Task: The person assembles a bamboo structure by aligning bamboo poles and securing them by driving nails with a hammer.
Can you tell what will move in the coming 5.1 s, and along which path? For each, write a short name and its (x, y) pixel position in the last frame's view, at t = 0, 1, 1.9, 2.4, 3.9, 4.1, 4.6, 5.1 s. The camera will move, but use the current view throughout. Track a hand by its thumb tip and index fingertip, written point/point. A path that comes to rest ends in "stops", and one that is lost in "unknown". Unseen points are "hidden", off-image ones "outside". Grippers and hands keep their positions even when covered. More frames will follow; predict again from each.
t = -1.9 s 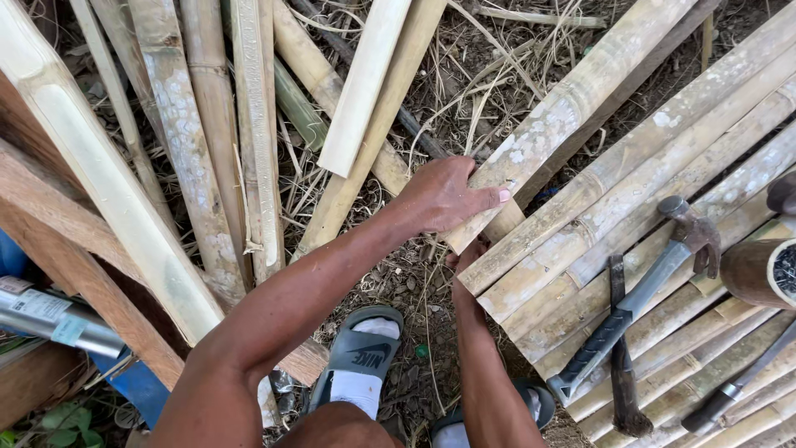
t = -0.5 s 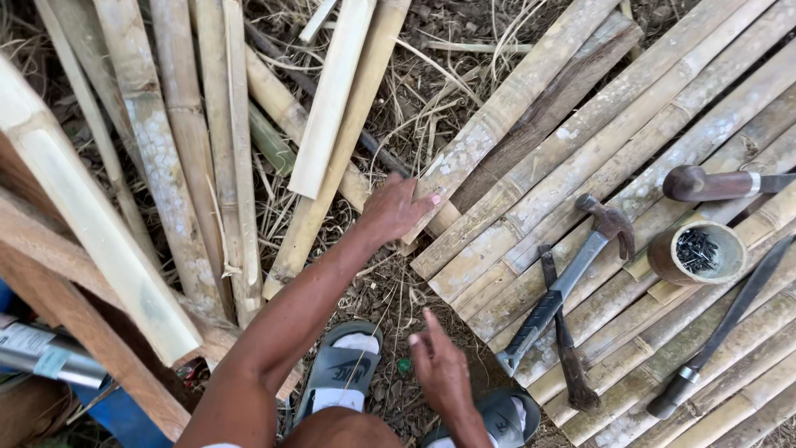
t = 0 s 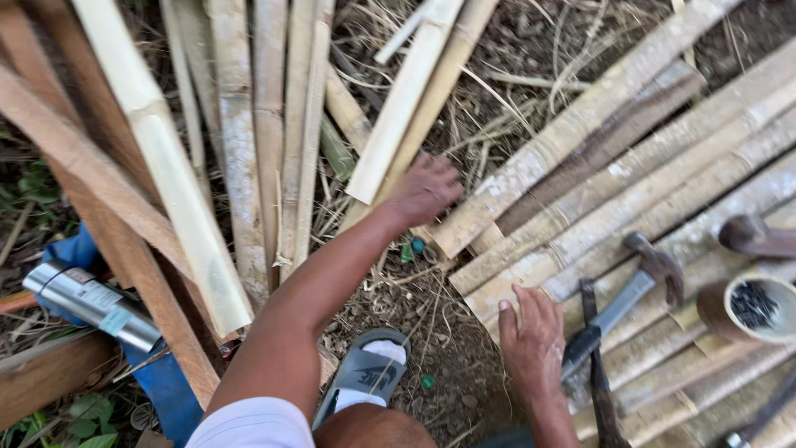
bamboo slat with white speckles: (585, 117) (585, 117) (585, 117) (585, 117) (585, 117) (565, 126) (586, 122) (600, 129)
left hand: (447, 192)/(447, 190) (432, 172)/(424, 174) (407, 259)/(401, 239) (438, 275)/(425, 235) (394, 217)/(398, 203) (468, 236)/(449, 194) (490, 235)/(464, 207) (488, 236)/(465, 204)
right hand: (504, 306)/(515, 288) (512, 312)/(532, 288) (444, 261)/(475, 240) (471, 244)/(487, 251) (505, 275)/(515, 256) (525, 337)/(547, 320) (542, 359)/(594, 353) (544, 360)/(595, 352)

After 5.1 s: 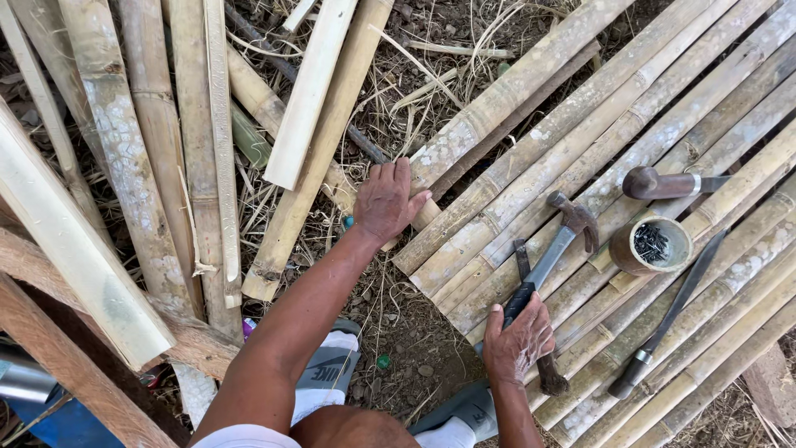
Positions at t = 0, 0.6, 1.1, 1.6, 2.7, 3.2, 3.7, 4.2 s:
bamboo slat with white speckles: (522, 77) (516, 87) (502, 96) (497, 105) (477, 124) (477, 124) (479, 120) (486, 116)
left hand: (429, 198)/(402, 168) (396, 202)/(388, 180) (385, 216)/(386, 180) (389, 204)/(391, 183) (405, 268)/(400, 268) (385, 234)/(373, 245) (400, 193)/(404, 177) (400, 190)/(402, 171)
right hand: (496, 308)/(539, 292) (494, 314)/(539, 299) (490, 311)/(535, 295) (492, 310)/(536, 293) (498, 305)/(530, 299) (496, 303)/(529, 297) (497, 303)/(532, 296) (500, 304)/(523, 298)

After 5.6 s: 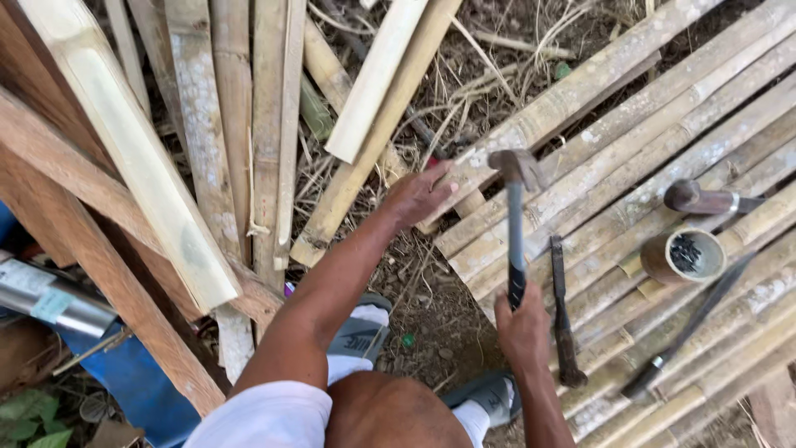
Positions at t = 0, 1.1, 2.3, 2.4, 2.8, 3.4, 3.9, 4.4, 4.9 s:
claw hammer with grey and black handle: (516, 243) (537, 249) (508, 273) (509, 278) (504, 274) (513, 264) (517, 268) (505, 249) (508, 249)
bamboo slat with white speckles: (572, 95) (633, 82) (615, 95) (607, 98) (598, 100) (595, 101) stops
right hand: (504, 298)/(520, 291) (509, 297)/(524, 294) (484, 328)/(495, 329) (483, 331)/(495, 333) (481, 330)/(492, 329) (491, 320)/(505, 318) (494, 322)/(508, 317) (490, 304)/(499, 304) (492, 303)/(503, 300)

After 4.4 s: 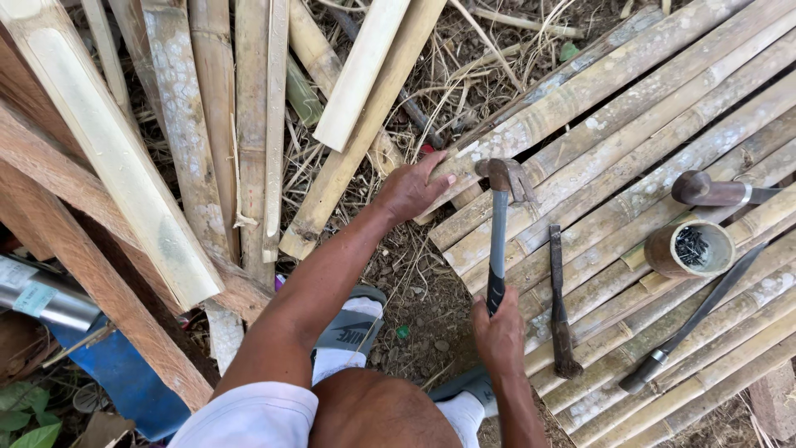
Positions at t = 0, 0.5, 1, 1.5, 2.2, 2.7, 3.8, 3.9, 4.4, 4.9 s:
claw hammer with grey and black handle: (498, 245) (500, 246) (500, 247) (503, 240) (504, 242) (504, 242) (499, 239) (517, 253) (516, 243) (498, 249)
bamboo slat with white speckles: (585, 92) (586, 91) (581, 93) (568, 86) (567, 89) (563, 89) (595, 70) (598, 89) (596, 85) (596, 92)
right hand: (481, 302)/(490, 302) (483, 301)/(495, 297) (480, 302)/(494, 297) (484, 304)/(498, 300) (484, 301)/(498, 298) (483, 299)/(497, 297) (488, 297)/(503, 290) (494, 295)/(509, 292) (489, 293)/(501, 294) (479, 297)/(494, 293)

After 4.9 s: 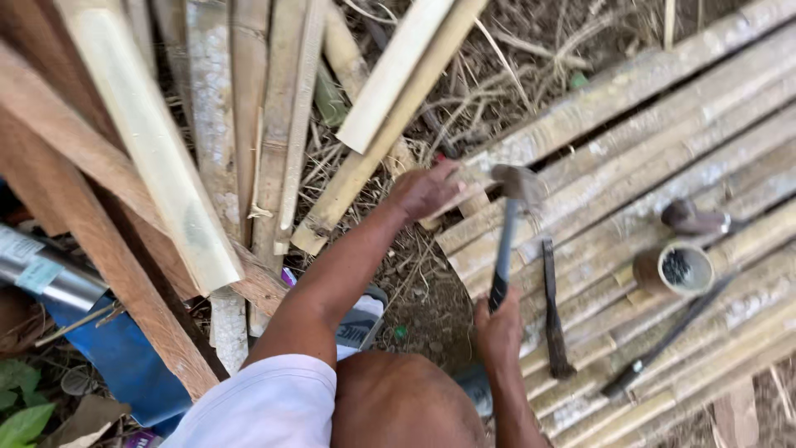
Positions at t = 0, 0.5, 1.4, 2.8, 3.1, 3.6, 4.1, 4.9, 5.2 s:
claw hammer with grey and black handle: (504, 249) (500, 244) (424, 341) (505, 274) (540, 274) (514, 274) (474, 259) (582, 181) (507, 176)
bamboo slat with white speckles: (603, 102) (566, 119) (516, 150) (592, 95) (584, 92) (585, 95) (589, 97) (634, 68) (611, 70)
left hand: (459, 187)/(456, 168) (460, 182)/(459, 162) (464, 186)/(457, 168) (456, 176)/(454, 158) (455, 174)/(453, 157) (454, 178)/(454, 159) (450, 178)/(448, 163) (454, 195)/(445, 158) (454, 193)/(442, 157)
right hand: (484, 295)/(498, 292) (486, 295)/(493, 294) (442, 380)/(457, 374) (469, 297)/(470, 305) (492, 302)/(487, 315) (467, 288)/(465, 306) (459, 292)/(461, 302) (563, 237)/(583, 242) (530, 213)/(546, 212)

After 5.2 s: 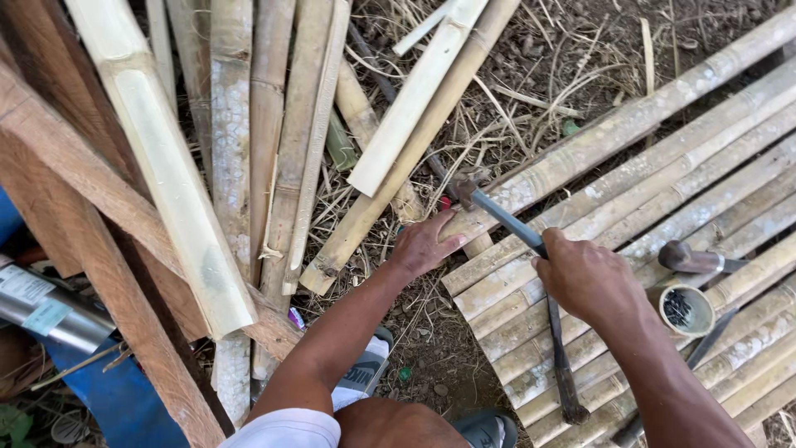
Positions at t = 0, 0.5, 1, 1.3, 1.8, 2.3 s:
claw hammer with grey and black handle: (517, 228) (501, 286) (541, 272) (517, 273) (502, 276) (547, 276)
left hand: (464, 238)/(453, 204) (469, 232)/(460, 199) (471, 229)/(462, 197) (472, 230)/(467, 194) (472, 237)/(465, 203) (468, 232)/(462, 201)
right hand: (540, 263)/(555, 263) (493, 324)/(502, 325) (504, 305)/(516, 309) (498, 299)/(509, 304) (492, 317)/(500, 320) (506, 311)/(513, 317)

